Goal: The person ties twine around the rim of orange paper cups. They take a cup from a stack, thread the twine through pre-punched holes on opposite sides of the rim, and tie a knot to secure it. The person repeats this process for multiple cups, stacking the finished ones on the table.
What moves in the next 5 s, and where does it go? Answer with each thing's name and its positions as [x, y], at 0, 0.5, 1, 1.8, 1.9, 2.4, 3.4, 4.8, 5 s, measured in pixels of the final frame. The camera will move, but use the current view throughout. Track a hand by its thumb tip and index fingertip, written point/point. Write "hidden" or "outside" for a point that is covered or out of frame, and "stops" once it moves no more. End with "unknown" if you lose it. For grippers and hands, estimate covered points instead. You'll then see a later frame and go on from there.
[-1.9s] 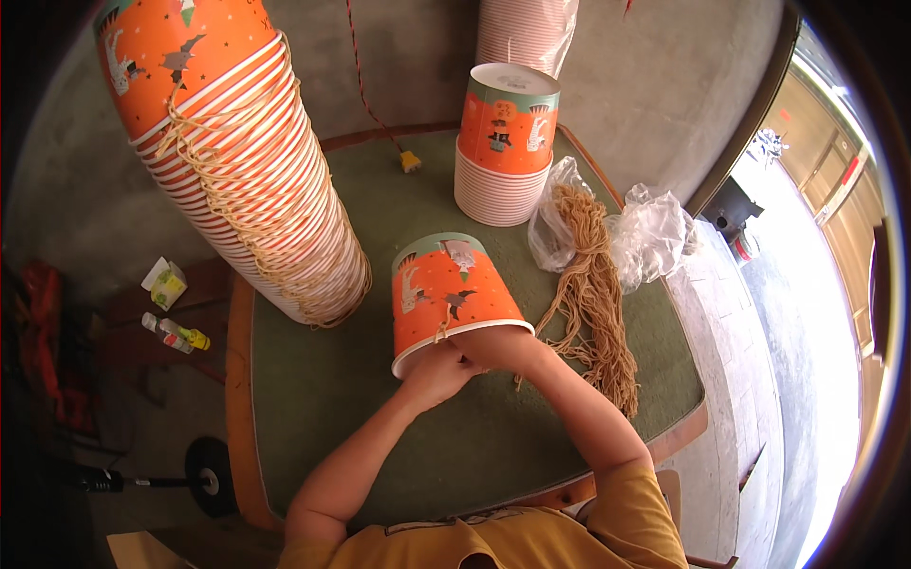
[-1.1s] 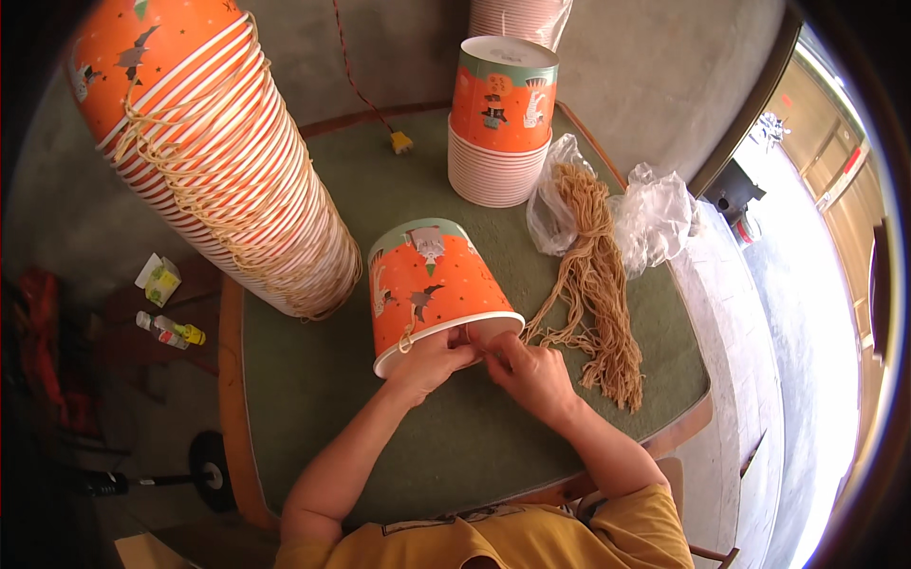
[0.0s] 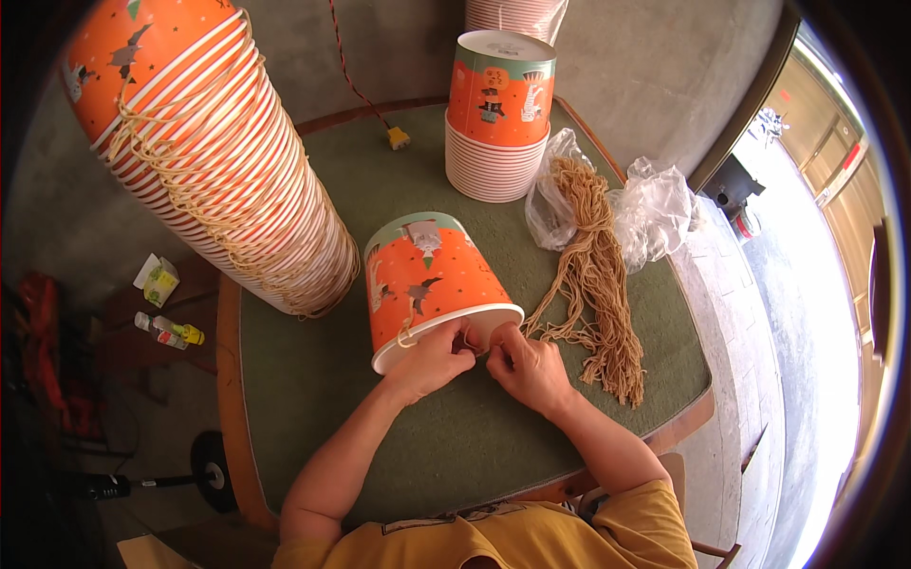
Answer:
orange paper cup: [434, 282] [434, 282] [433, 282] [430, 283] [430, 283] [430, 283] [431, 281] [420, 284] [416, 285]
piece of twine: [406, 337] [405, 337] [403, 339] [400, 340] [400, 339] [399, 340] [413, 334] [385, 338] [375, 344]
left hand: [471, 354]/[477, 345] [475, 353]/[473, 343] [480, 346]/[479, 340] [476, 341]/[474, 336] [475, 341]/[473, 336] [477, 349]/[474, 341] [473, 338]/[474, 329] [453, 320]/[452, 319] [454, 316]/[459, 324]
right hand: [496, 350]/[504, 341] [493, 354]/[494, 336] [492, 354]/[497, 341] [491, 355]/[497, 346] [491, 357]/[496, 348] [498, 353]/[495, 345] [488, 343]/[491, 337] [485, 364]/[495, 357] [484, 365]/[495, 359]

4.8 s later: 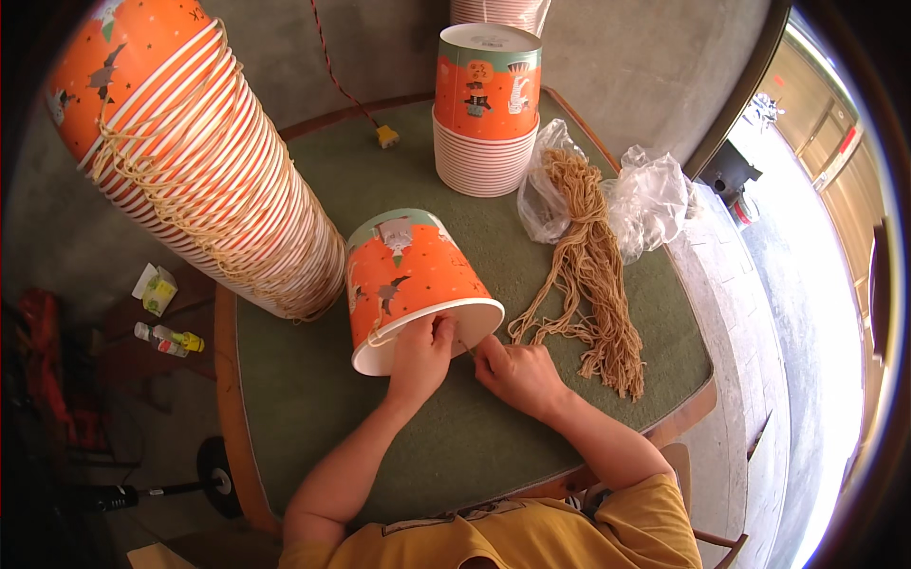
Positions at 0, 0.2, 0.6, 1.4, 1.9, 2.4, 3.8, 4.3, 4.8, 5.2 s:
orange paper cup: [413, 283] [409, 285] [425, 280] [428, 283] [433, 284] [424, 284] stops
piece of twine: [380, 339] [370, 346] [397, 329] [405, 335] [418, 333] [399, 333] [419, 338] [429, 334] stops
left hand: [447, 318]/[447, 317] [448, 314]/[454, 322] [471, 330]/[467, 328] [455, 355]/[451, 346] [457, 363]/[460, 353] [449, 358]/[449, 352] [445, 355]/[445, 342] [443, 361]/[449, 345] [443, 358]/[443, 348] [437, 358]/[439, 351]
right hand: [482, 361]/[491, 354] [481, 362]/[491, 356] [475, 374]/[481, 365] [470, 362]/[475, 360] [470, 360]/[475, 361] [466, 374]/[469, 344] [459, 361]/[467, 351] [458, 360]/[466, 353] [459, 360]/[467, 352] [461, 359]/[458, 351]

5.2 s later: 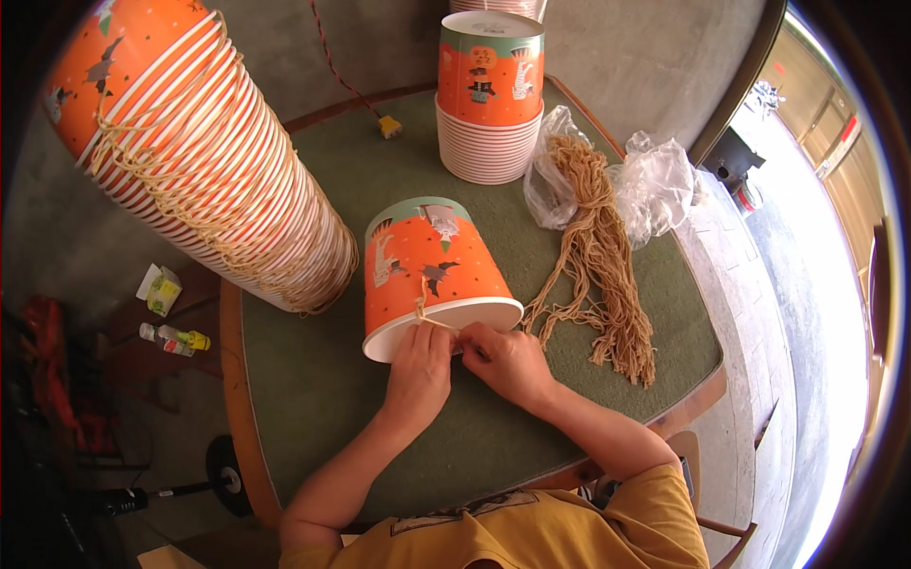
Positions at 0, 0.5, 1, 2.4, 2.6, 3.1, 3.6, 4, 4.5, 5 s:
orange paper cup: [433, 272] [442, 268] [439, 268] [433, 267] [423, 267] [422, 268] [418, 266] [423, 249] [420, 269] [421, 267]
piece of twine: [434, 321] [454, 314] [454, 318] [435, 321] [423, 324] [420, 327] [418, 324] [433, 243] [452, 334] [438, 332]
left hand: [447, 347]/[449, 340] [448, 355]/[449, 344] [450, 353]/[451, 340] [444, 352]/[442, 341] [441, 350]/[438, 333] [443, 345]/[439, 330] [443, 344]/[434, 324] [430, 327]/[427, 325] [432, 348]/[417, 328] [434, 342]/[425, 326]
right hand: [471, 348]/[467, 340] [471, 348]/[468, 343] [470, 349]/[470, 344] [467, 351]/[468, 344] [470, 358]/[474, 348] [470, 368]/[463, 355] [468, 364]/[466, 355] [465, 352]/[455, 344] [482, 338]/[473, 321] [459, 350]/[464, 334]

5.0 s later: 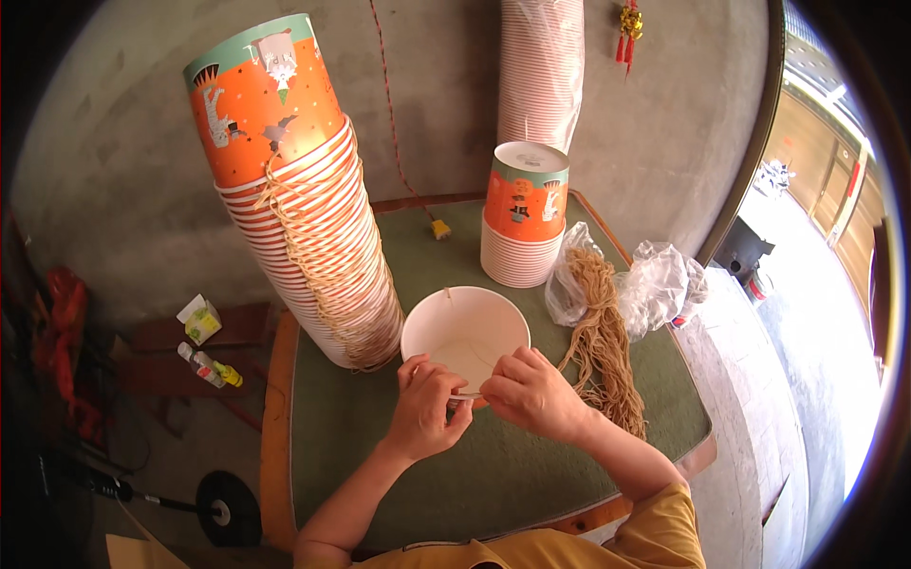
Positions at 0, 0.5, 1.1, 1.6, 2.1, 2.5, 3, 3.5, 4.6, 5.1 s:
orange paper cup: [464, 341] [464, 341] [464, 339] [465, 340] [443, 427] [417, 403] outside [253, 40] [264, 95] [262, 98]
piece of twine: [471, 391] [473, 392] [498, 375] [520, 347] [475, 380] [451, 340] [308, 85] [275, 91] [268, 168] [268, 168]
left hand: [466, 401]/[462, 386] [464, 401]/[464, 388] [464, 404]/[466, 390] [466, 396]/[462, 391] [411, 370]/[420, 356] [346, 319]/[366, 322] [127, 55]/[132, 15] [186, 53]/[188, 51] [207, 136]/[209, 109] [453, 323]/[442, 293]
right hand: [486, 405]/[492, 393] [491, 401]/[497, 388] [493, 408]/[484, 396] [523, 382]/[517, 370] [513, 430]/[522, 418] [482, 447]/[511, 395] outside/[376, 1] [299, 42]/[334, 29] [319, 135]/[336, 95] [526, 192]/[530, 171]

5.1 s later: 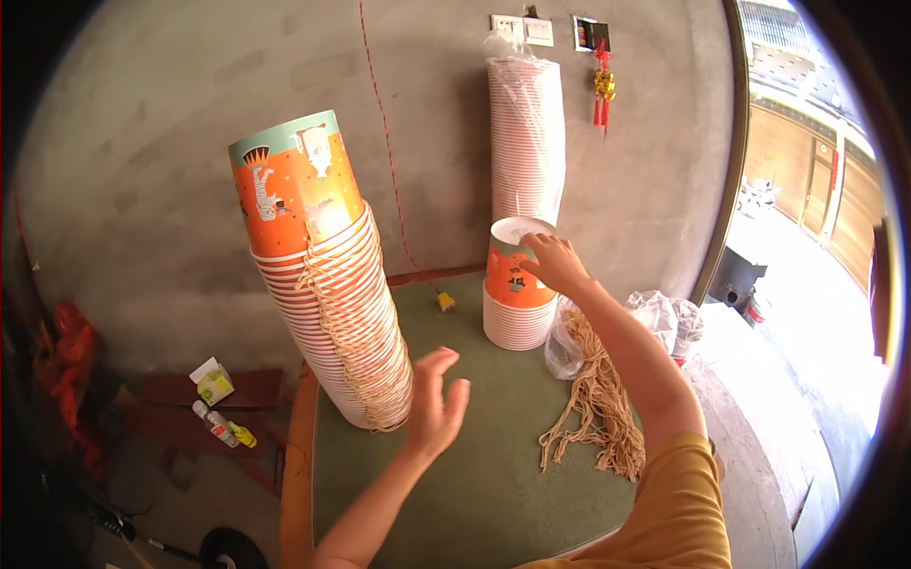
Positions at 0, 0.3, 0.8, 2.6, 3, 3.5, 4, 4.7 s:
orange paper cup: [520, 265] [517, 267] [512, 241] [578, 329] stops
orange paper cup: hidden hidden [509, 299] [478, 394] [455, 413] [478, 399] [489, 394] [497, 385]
left hand: [463, 383]/[453, 357] [505, 387]/[489, 354] [508, 391]/[492, 357] [428, 411]/[434, 408] [392, 406]/[406, 407] [423, 382]/[429, 372] [467, 393]/[464, 395] [459, 394]/[458, 396]
right hand: [521, 263]/[523, 243] [527, 255]/[529, 245] [526, 215]/[528, 206] [603, 369]/[594, 366] [596, 401]/[599, 388] [504, 409]/[516, 351] [497, 428]/[522, 351] [515, 412]/[526, 346]

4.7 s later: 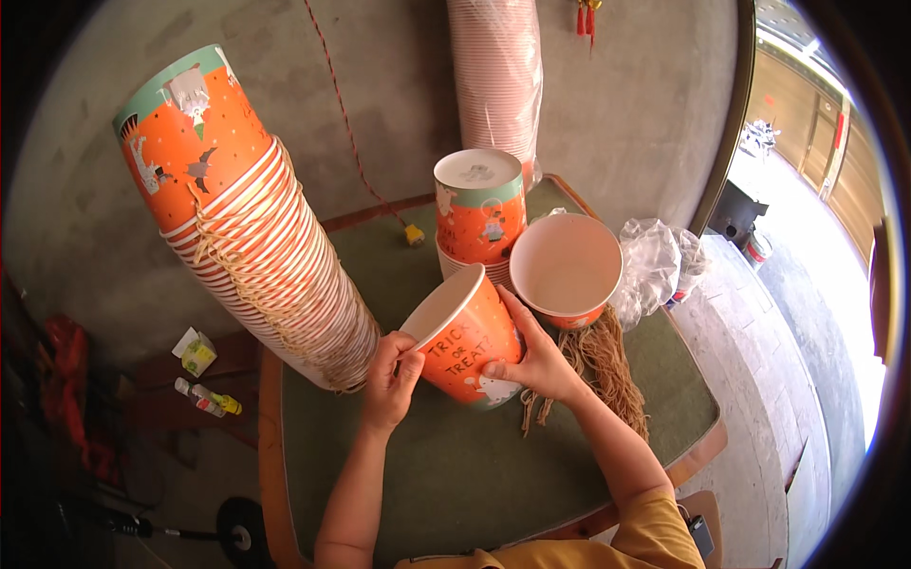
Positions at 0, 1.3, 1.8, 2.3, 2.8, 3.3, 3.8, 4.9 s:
orange paper cup: [464, 339] [442, 353] [441, 339] [433, 345] [436, 339] [441, 336] [516, 369] [433, 332]
left hand: [418, 353]/[419, 354] [388, 359]/[389, 363] [445, 380]/[440, 374] [381, 351]/[385, 351] [354, 332]/[368, 321] [362, 336]/[374, 318] [502, 463]/[508, 459] [459, 385]/[464, 362]
right hand: [485, 374]/[500, 288] [497, 346]/[487, 314] [548, 373]/[549, 372] [539, 382]/[538, 375] [492, 358]/[505, 349] [498, 342]/[499, 340] [516, 360]/[502, 329] [545, 384]/[547, 383]

